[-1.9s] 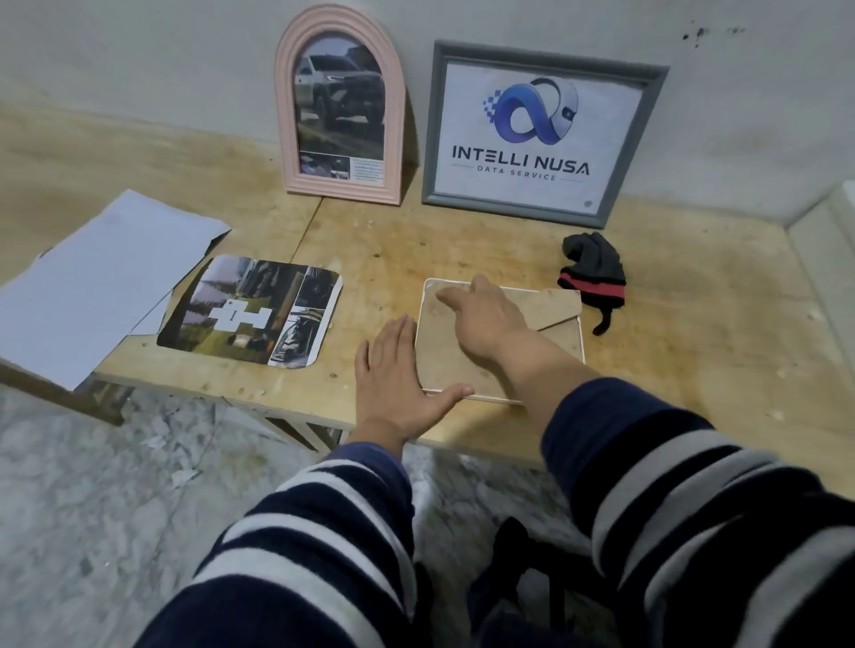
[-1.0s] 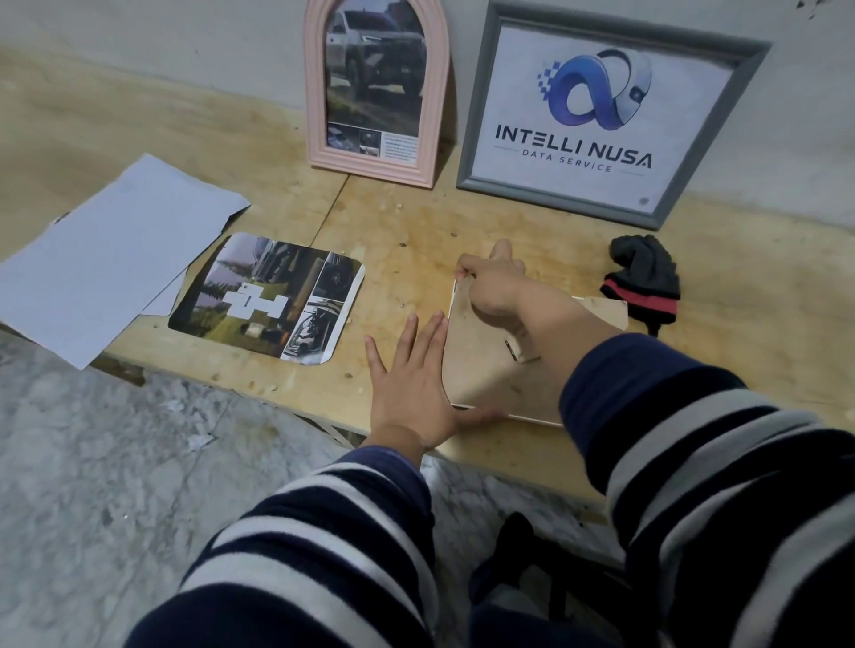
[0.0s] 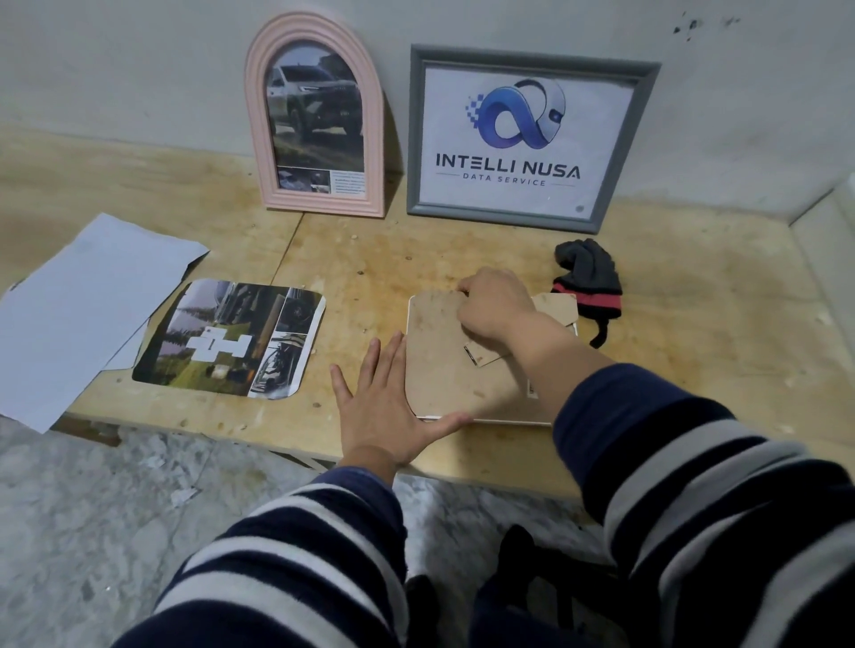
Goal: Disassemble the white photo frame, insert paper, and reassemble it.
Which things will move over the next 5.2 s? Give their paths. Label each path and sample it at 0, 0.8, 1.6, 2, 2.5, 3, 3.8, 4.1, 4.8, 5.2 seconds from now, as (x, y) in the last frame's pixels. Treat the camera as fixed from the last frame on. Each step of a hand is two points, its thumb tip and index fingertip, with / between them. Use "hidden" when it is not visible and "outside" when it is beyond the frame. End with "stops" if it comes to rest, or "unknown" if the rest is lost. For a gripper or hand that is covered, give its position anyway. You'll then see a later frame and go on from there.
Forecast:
brown backing board with stand: (490, 357) (490, 353) (499, 346) (613, 339) (756, 389) (760, 399) stops
white and orange patched paper: hidden hidden hidden (496, 362) (496, 362) (496, 362) (496, 362) (497, 356) (506, 343) (463, 299)
left hand: (471, 408)/(400, 330) (472, 409)/(396, 328) (471, 411)/(400, 332) (499, 356)/(455, 311) (678, 367)/(646, 329) (683, 388)/(649, 368) (448, 337)/(422, 309) (452, 346)/(420, 307) (459, 336)/(419, 300) (386, 290)/(371, 292)
right hand: (473, 302)/(462, 300) (516, 314)/(512, 267) (595, 339)/(588, 314) (706, 370)/(713, 346) (831, 430)/outside (780, 424)/(806, 398) (534, 354)/(565, 317) (529, 338)/(564, 300) (548, 299)/(551, 294) (508, 259)/(512, 251)

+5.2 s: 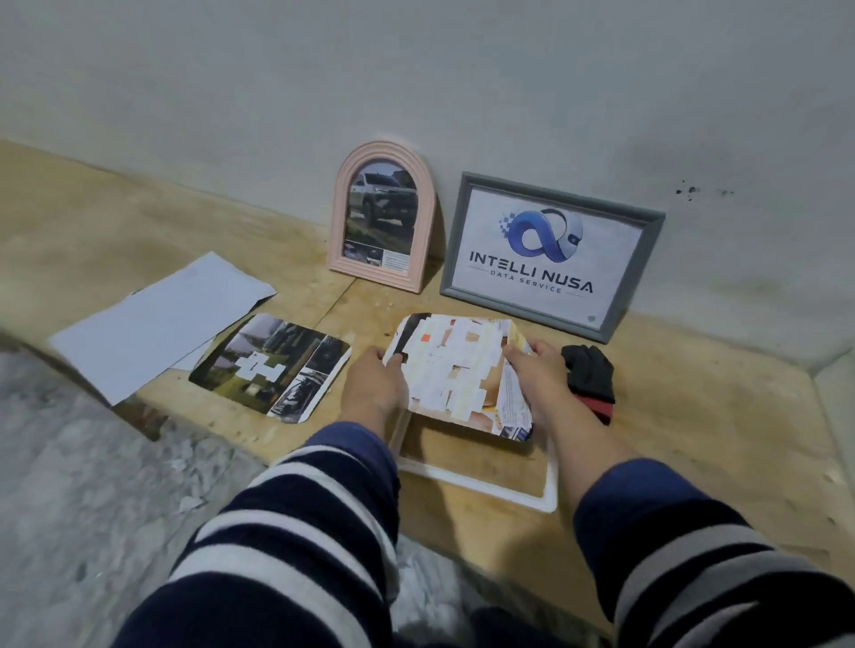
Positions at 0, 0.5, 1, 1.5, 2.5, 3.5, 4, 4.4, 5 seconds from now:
white and orange patched paper: (457, 373) (305, 334) (212, 323) (190, 301) stops
dark car brochure page: (270, 367) (270, 367) (270, 367) (270, 367) (266, 359) (459, 426) (466, 441) (465, 435) (486, 467)
left hand: (395, 351)/(385, 351) (233, 321)/(230, 321) (151, 322)/(143, 317) (192, 324)/(194, 316) (253, 337)/(237, 314) (411, 401)/(402, 379) (435, 436)/(412, 393) (429, 432)/(411, 385) (492, 435)/(481, 398)
right hand: (503, 347)/(511, 341) (369, 343)/(374, 319) (275, 325)/(266, 310) (244, 310)/(245, 298) (313, 326)/(316, 319) (543, 425)/(550, 406) (523, 457)/(552, 434) (511, 449)/(546, 430) (598, 469)/(625, 451)

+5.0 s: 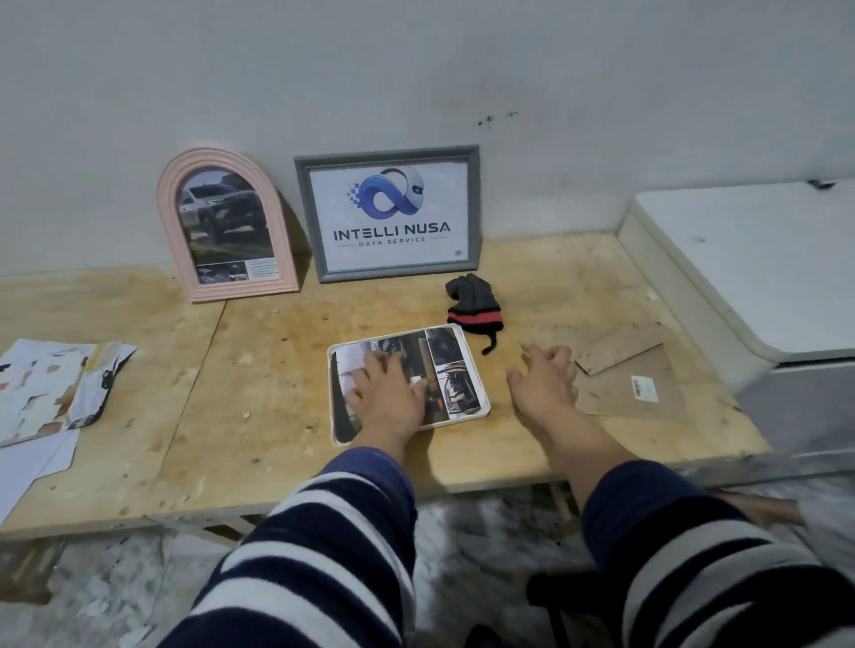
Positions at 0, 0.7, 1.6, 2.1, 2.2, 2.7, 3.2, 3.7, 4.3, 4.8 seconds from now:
brown backing board with stand: (604, 371) (611, 370) (593, 345) (444, 336) (426, 343) (410, 370) (410, 377) stops
left hand: (423, 375)/(401, 351) (564, 401)/(551, 381) (535, 370)/(511, 328) (400, 375)/(365, 334) (382, 383)/(345, 344) (367, 410)/(332, 377) (368, 411)/(338, 388) (368, 411)/(344, 398) (372, 412)/(351, 372) (376, 415)/(349, 362)
right hand: (514, 362)/(527, 340) (677, 401)/(691, 379) (674, 385)/(678, 359) (533, 348)/(519, 329) (516, 357)/(499, 338) (474, 400)/(478, 362) (483, 397)/(483, 359) (480, 393)/(475, 374) (484, 375)/(469, 337) (476, 374)/(464, 333)

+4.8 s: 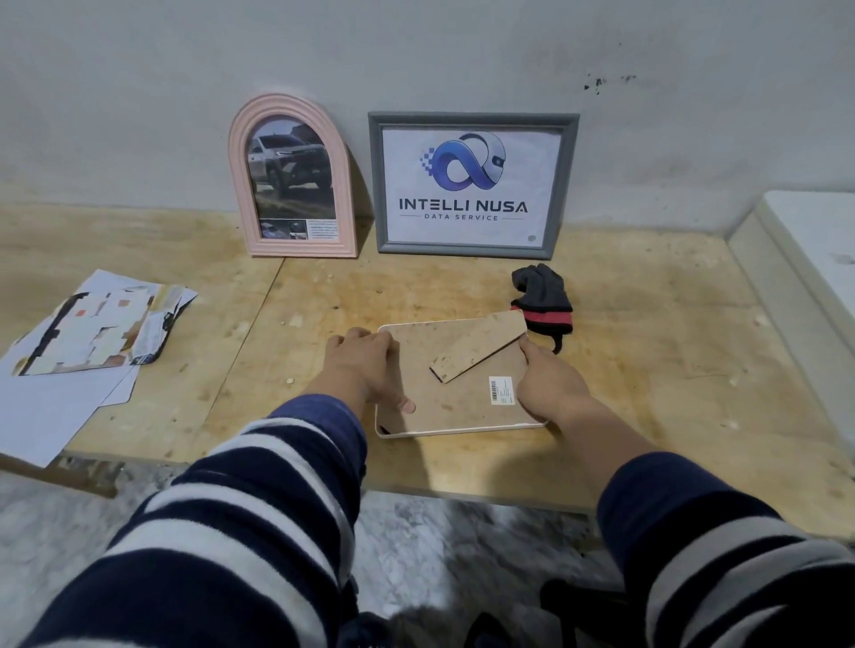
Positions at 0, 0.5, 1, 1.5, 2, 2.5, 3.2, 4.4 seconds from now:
white photo frame: (458, 377) (458, 377) (458, 377) (458, 377) (458, 377) (458, 377) (458, 376) (438, 311)
left hand: (415, 406)/(394, 344) (413, 409)/(403, 329) (413, 408)/(419, 332) (412, 411)/(429, 326) (393, 393)/(375, 346) (386, 395)/(377, 335) (385, 393)/(366, 353) (335, 307)/(344, 319)
right hand: (529, 378)/(522, 330) (528, 378)/(519, 324) (528, 374)/(510, 325) (526, 373)/(510, 333) (532, 383)/(532, 337) (540, 391)/(535, 338) (552, 393)/(542, 376) (517, 324)/(519, 312)

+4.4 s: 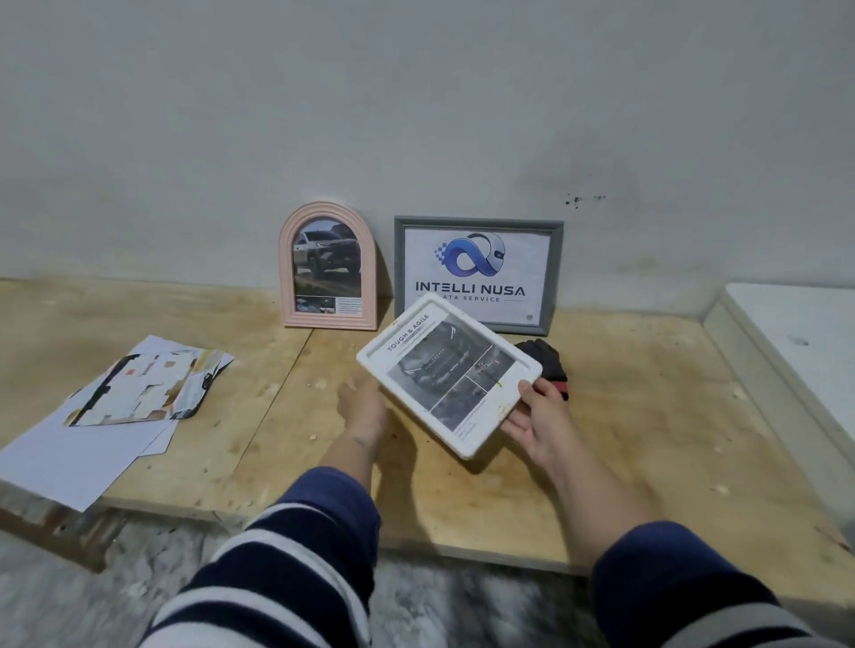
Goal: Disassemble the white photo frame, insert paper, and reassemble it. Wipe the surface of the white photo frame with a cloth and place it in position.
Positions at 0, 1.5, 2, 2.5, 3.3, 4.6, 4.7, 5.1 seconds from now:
white photo frame: (449, 375) (452, 403) stops
dark car brochure page: (449, 374) (451, 403) stops
black and red cloth glove: (546, 363) (533, 379) (489, 385) (506, 449) (466, 378) (443, 394) (445, 409) (482, 418)
left hand: (362, 369)/(367, 381) (456, 455)/(398, 402) stops
right hand: (517, 387)/(519, 378) (529, 361)/(534, 345) (489, 378)/(477, 362) (512, 447)/(486, 423) (476, 371)/(458, 370) (446, 383)/(427, 381) (449, 396)/(425, 397) (469, 399)/(463, 401)

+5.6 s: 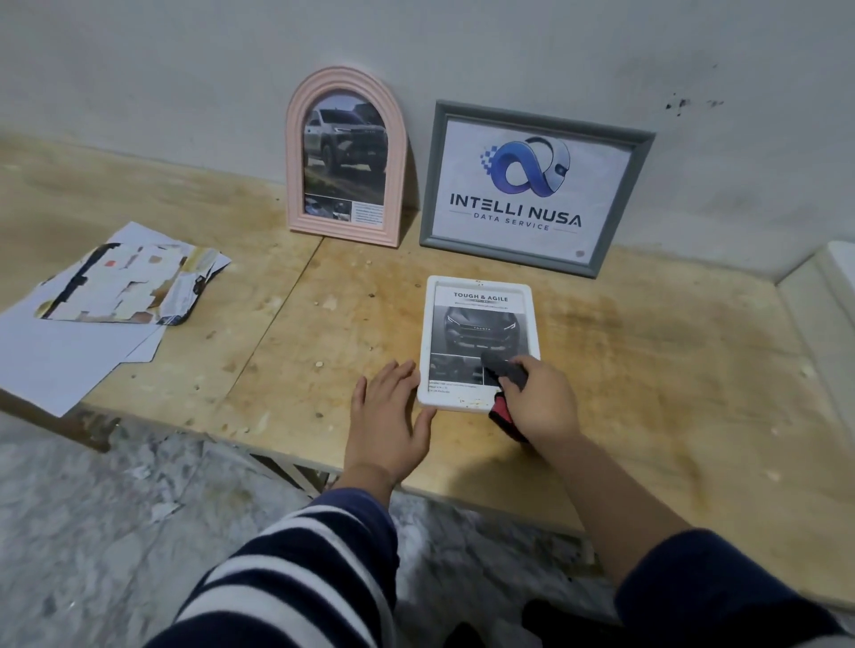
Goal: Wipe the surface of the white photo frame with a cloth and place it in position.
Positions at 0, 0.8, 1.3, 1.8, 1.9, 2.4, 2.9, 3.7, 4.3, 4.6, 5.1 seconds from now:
black and red cloth glove: (506, 394) (438, 362) (437, 285) (429, 350) (428, 366) (490, 389) (477, 378) (442, 282) (520, 311) (526, 340) (523, 315)
left hand: (433, 401)/(422, 367) (422, 421)/(420, 370) (438, 401)/(403, 361) (431, 402)/(400, 366) (431, 401)/(397, 363) (435, 404)/(405, 364) (419, 408)/(418, 382) (435, 304)/(422, 307) (439, 302)/(422, 304) (437, 303)/(417, 307) (428, 283)/(439, 292)
right hand: (510, 374)/(506, 366) (446, 348)/(459, 324) (442, 275)/(428, 268) (442, 346)/(411, 339) (439, 364)/(406, 356) (484, 370)/(457, 375) (462, 360)/(460, 367) (447, 280)/(427, 269) (522, 291)/(524, 287) (527, 316)/(535, 323) (531, 303)/(533, 284)

